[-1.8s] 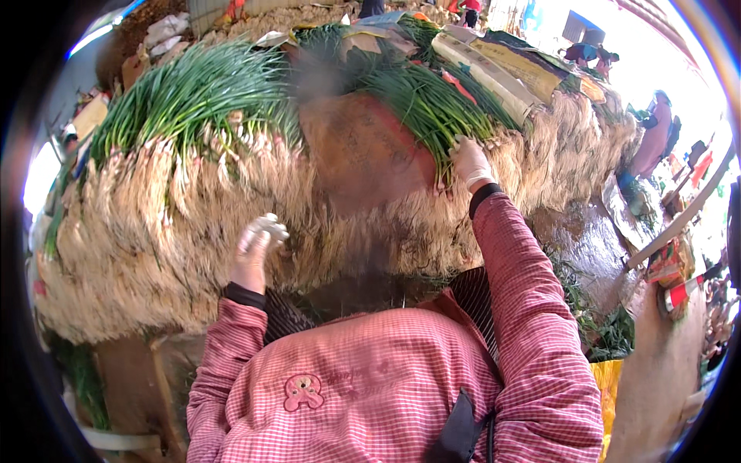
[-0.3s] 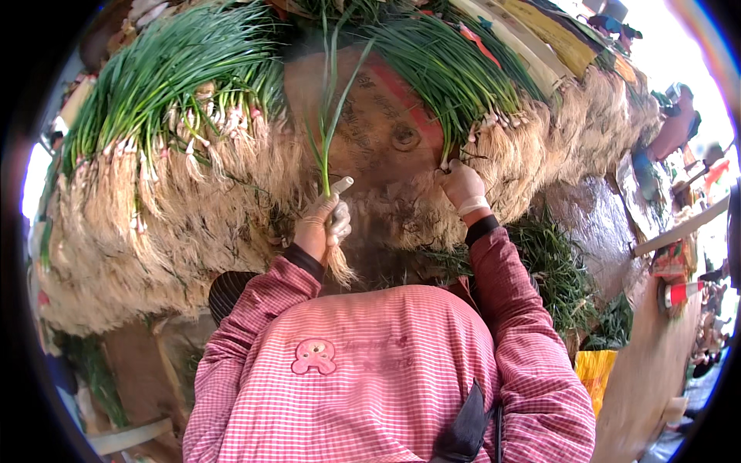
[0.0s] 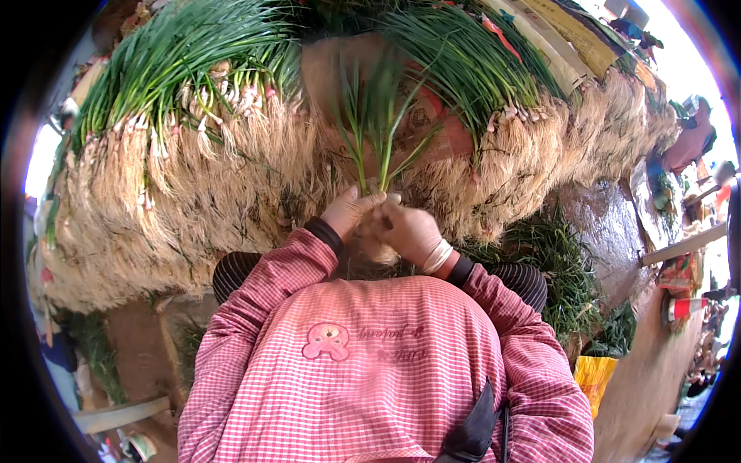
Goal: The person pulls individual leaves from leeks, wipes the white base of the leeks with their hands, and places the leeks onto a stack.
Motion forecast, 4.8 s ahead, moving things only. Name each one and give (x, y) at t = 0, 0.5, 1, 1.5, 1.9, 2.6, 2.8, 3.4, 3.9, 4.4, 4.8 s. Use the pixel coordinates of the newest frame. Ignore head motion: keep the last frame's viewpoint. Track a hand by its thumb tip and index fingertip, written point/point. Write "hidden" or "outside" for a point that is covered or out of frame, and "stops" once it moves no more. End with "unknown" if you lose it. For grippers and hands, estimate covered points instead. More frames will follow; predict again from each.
bunch of green leeks: (368, 156) (367, 174) (297, 149) (269, 135) (283, 150) (334, 136) (339, 143) (311, 157) (328, 161) (318, 155) (335, 159)
single green leek: (386, 150) (385, 168) hidden hidden hidden hidden hidden hidden hidden hidden hidden
single green leek: hidden hidden hidden hidden hidden (387, 118) (378, 136) hidden hidden hidden hidden
left hand: (380, 193)/(377, 190) (372, 213)/(382, 210) (297, 179)/(319, 165) (282, 166)/(294, 153) (292, 173)/(305, 176) (366, 171)/(368, 174) (365, 183)/(368, 188) (304, 188)/(330, 172) (352, 190)/(364, 187) (349, 179)/(358, 177) (355, 194)/(370, 203)
right hand: (381, 220)/(388, 211) (395, 181)/(387, 189) (492, 120)/(508, 108) (465, 117)/(466, 104) (494, 129)/(494, 121) (378, 179)/(390, 172) (382, 192)/(385, 187) (425, 182)/(421, 173) (404, 133)/(417, 129) (391, 164)/(398, 160) (373, 158)/(364, 167)

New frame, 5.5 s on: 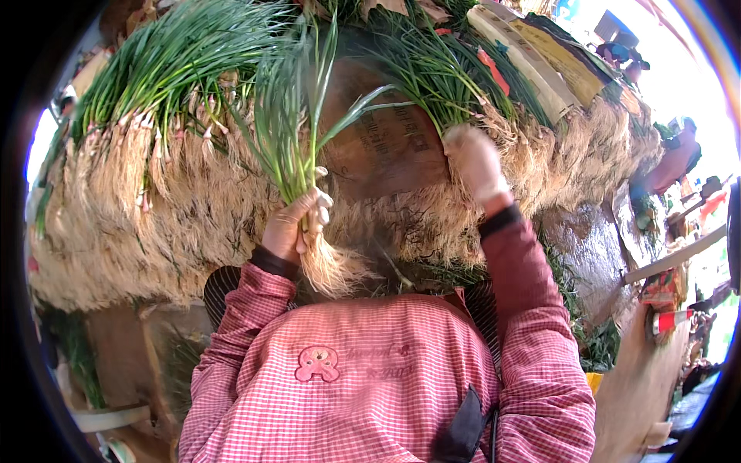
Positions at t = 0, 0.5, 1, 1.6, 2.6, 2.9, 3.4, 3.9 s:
bunch of green leeks: (294, 168) (318, 159) (326, 170) (324, 158) (335, 184) (329, 182) (286, 157) (328, 167)
left hand: (312, 192)/(321, 179) (338, 193)/(345, 186) (345, 204)/(353, 209) (338, 191)/(334, 206) (352, 222)/(356, 221) (335, 225)/(348, 222) (310, 187)/(321, 179) (358, 195)/(372, 191)
right hand: (453, 146)/(451, 144) (387, 194)/(392, 191) (424, 188)/(418, 186) (404, 214)/(395, 215) (352, 225)/(351, 217) (439, 145)/(432, 137) (439, 104)/(438, 106) (384, 212)/(388, 208)

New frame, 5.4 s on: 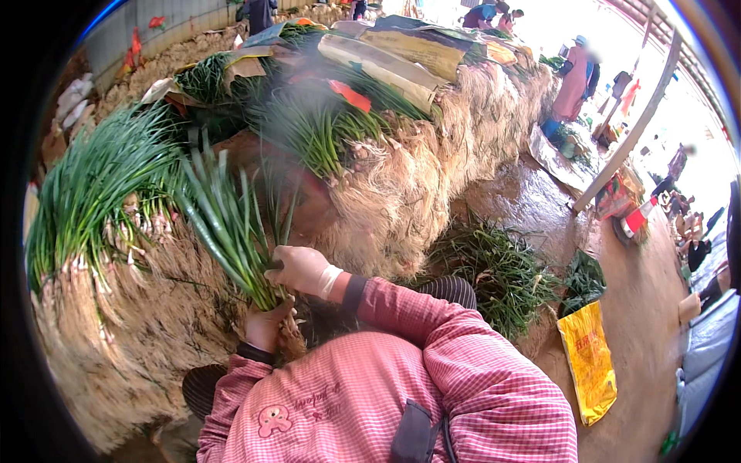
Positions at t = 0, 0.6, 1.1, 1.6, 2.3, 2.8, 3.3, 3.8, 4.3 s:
bunch of green leeks: (245, 255) (222, 258) (181, 241) (189, 224) (209, 257) (230, 232) (229, 246) (221, 259) (237, 263)
left hand: (285, 300)/(282, 298) (227, 287)/(243, 288) (195, 271)/(206, 264) (199, 271)/(216, 246) (227, 285)/(232, 252) (259, 245)/(269, 240) (263, 259)/(272, 254) (242, 270)/(254, 263) (258, 291)/(270, 285)
right hand: (270, 272)/(279, 261) (303, 250)/(302, 251) (325, 189)/(333, 155) (312, 156)/(316, 150) (299, 177)/(295, 187) (295, 258)/(303, 246) (273, 281)/(279, 270) (301, 231)/(306, 227) (256, 253)/(252, 258)

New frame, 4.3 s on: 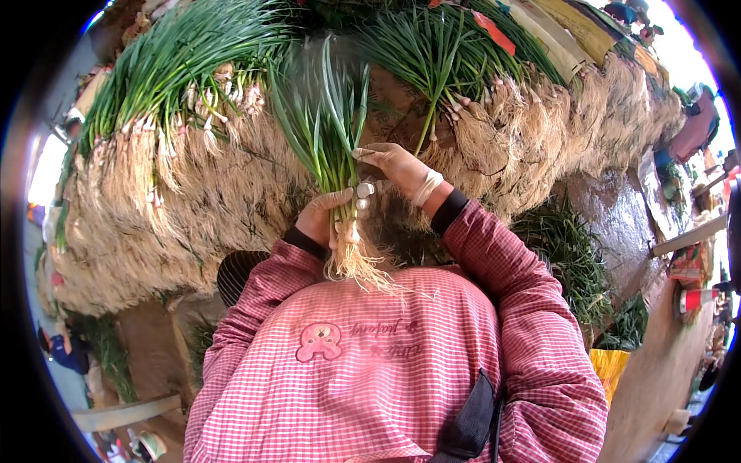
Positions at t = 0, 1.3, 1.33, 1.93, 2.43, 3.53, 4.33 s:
bunch of green leeks: (332, 156) (334, 168) (336, 171) (342, 171) (342, 167) (330, 172) (334, 170)
single green leek: (432, 110) (432, 110) (432, 110) (425, 125) (381, 148) (368, 143) hidden
left hand: (347, 191)/(362, 190) (360, 207)/(374, 208) (359, 211)/(374, 209) (373, 207)/(383, 201) (372, 207)/(379, 203) (358, 210)/(367, 219) (358, 202)/(369, 209)
right hand: (357, 152)/(349, 156) (382, 172)/(390, 173) (389, 169)/(397, 171) (412, 186)/(426, 183) (389, 221)/(382, 203) (376, 163)/(382, 158) (362, 195)/(355, 198)

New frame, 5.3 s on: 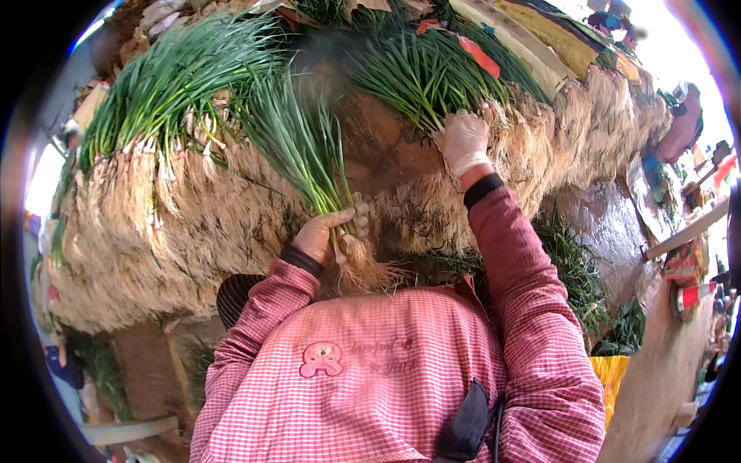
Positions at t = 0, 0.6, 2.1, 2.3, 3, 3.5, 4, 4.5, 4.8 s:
bunch of green leeks: (317, 179) (324, 176) (335, 177) (333, 180) (319, 193) (290, 181) (236, 171) (305, 181) (322, 181)
left hand: (348, 211)/(362, 207) (350, 207)/(364, 210) (366, 212)/(366, 211) (361, 218)/(364, 219) (344, 221)/(352, 212) (322, 214)/(329, 184) (268, 196)/(277, 159) (339, 207)/(349, 203) (353, 211)/(362, 211)
right hand: (439, 132)/(452, 128) (371, 193)/(373, 196) (366, 183)/(378, 177) (370, 188)/(372, 197) (379, 225)/(373, 229) (435, 149)/(438, 134) (457, 83)/(451, 82) (375, 213)/(377, 198) (390, 203)/(391, 196)

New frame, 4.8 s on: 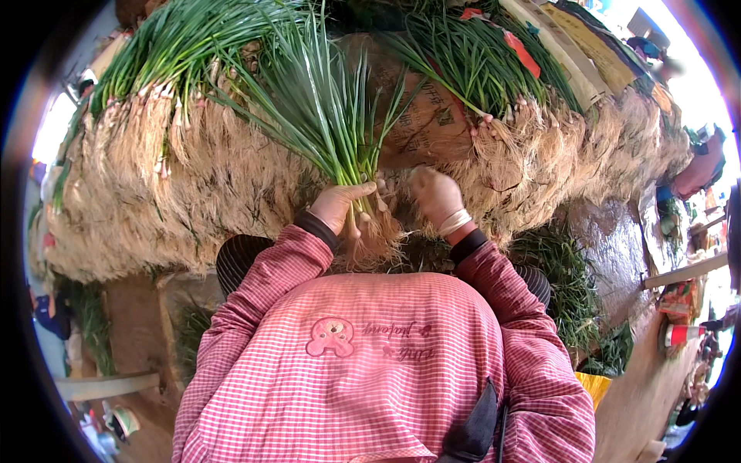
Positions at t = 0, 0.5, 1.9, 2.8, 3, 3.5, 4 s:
left hand: (372, 185)/(381, 187) (371, 194)/(379, 197) (367, 202)/(369, 196) (365, 209)/(363, 194) (365, 201)/(364, 193) (363, 196)/(371, 198) (368, 181)/(379, 167)
right hand: (409, 183)/(411, 176) (393, 160)/(385, 164) (364, 185)/(384, 173) (373, 199)/(374, 188) (367, 192)/(368, 182) (437, 162)/(429, 172) (381, 211)/(375, 183)

